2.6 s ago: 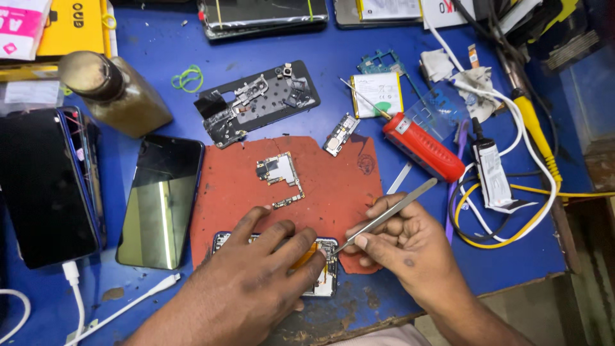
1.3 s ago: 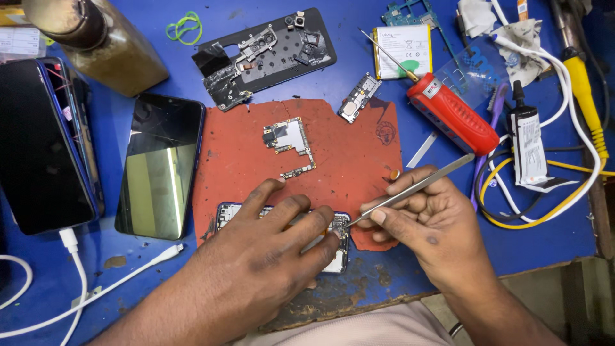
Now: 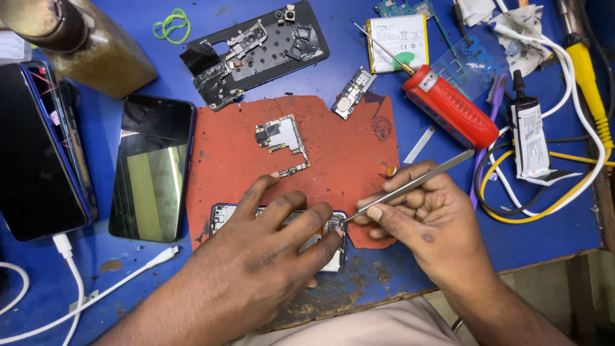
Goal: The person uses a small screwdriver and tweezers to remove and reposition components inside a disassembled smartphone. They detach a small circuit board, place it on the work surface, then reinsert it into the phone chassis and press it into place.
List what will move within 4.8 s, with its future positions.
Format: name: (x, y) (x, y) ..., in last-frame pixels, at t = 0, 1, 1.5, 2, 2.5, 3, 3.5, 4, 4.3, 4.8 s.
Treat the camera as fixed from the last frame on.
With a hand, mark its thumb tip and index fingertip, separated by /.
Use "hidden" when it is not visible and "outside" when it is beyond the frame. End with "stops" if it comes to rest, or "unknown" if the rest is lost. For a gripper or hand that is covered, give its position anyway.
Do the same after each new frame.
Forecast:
metal tweezers: (409, 186) (426, 186) (425, 197) (424, 194) (420, 196) (421, 198) (427, 210) (409, 209) stops
left hand: (309, 271)/(335, 234) (316, 273)/(337, 233) (317, 273)/(337, 236) (315, 270)/(335, 234) (312, 271)/(333, 233) (311, 284)/(335, 233) (277, 242)/(300, 207) (287, 251)/(311, 216) (290, 248)/(313, 212) (291, 247)/(319, 210)
right hand: (382, 206)/(391, 186) (392, 202)/(406, 184) (385, 215)/(402, 197) (387, 211)/(403, 195) (383, 213)/(400, 195) (382, 214)/(401, 195) (379, 218)/(383, 205) (371, 219)/(374, 206) stops

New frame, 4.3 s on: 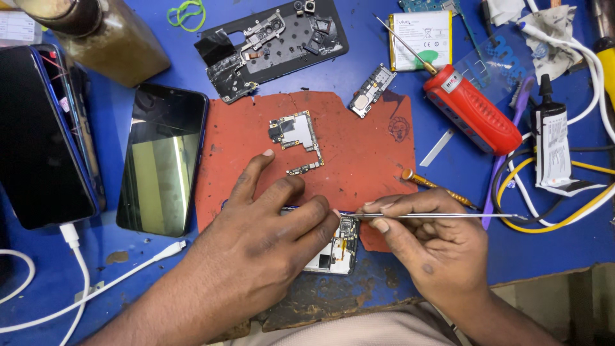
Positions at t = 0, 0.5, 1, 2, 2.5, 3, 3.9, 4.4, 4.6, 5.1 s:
metal tweezers: (429, 215) (428, 216) (430, 217) (421, 219) (427, 220) (444, 223) (466, 227) (492, 230) (525, 237) (555, 256)
open phone chassis with orange flex cable: (289, 237) (291, 237) (291, 237) (291, 238) (291, 238) (292, 246) (286, 249) (286, 254) (286, 254) (286, 261)
left hand: (304, 252)/(330, 216) (305, 250)/(336, 214) (312, 254)/(336, 215) (291, 242)/(318, 216) (302, 249)/(332, 218) (316, 260)/(341, 224) (307, 255)/(333, 226) (291, 236)/(309, 209) (272, 217)/(281, 203) (257, 291)/(246, 227)
right hand: (386, 224)/(389, 210) (385, 224)/(388, 213) (385, 224)/(391, 213) (384, 225)/(388, 214) (386, 227)/(390, 216) (395, 230)/(402, 218) (407, 227)/(424, 214) (429, 223)/(447, 220) (460, 229)/(478, 223) (512, 254)/(515, 245)

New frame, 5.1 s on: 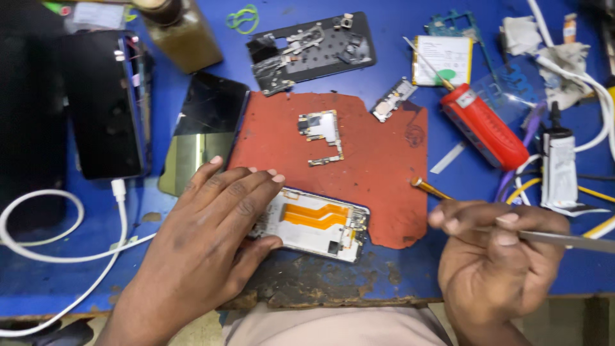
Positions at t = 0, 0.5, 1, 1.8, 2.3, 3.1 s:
metal tweezers: (538, 236) (358, 264) (374, 245) (370, 246) (331, 245) (330, 245)
open phone chassis with orange flex cable: (304, 222) (284, 225) (302, 222) (309, 220) stops
left hand: (277, 242)/(277, 182) (244, 254)/(230, 181) (266, 267)/(246, 206) (283, 263)/(268, 198) (277, 266)/(266, 202) (280, 258)/(269, 203)
right hand: (501, 234)/(505, 227) (322, 269)/(323, 200) (344, 254)/(341, 190) (352, 256)/(340, 198) (324, 260)/(302, 195) (321, 257)/(305, 194)

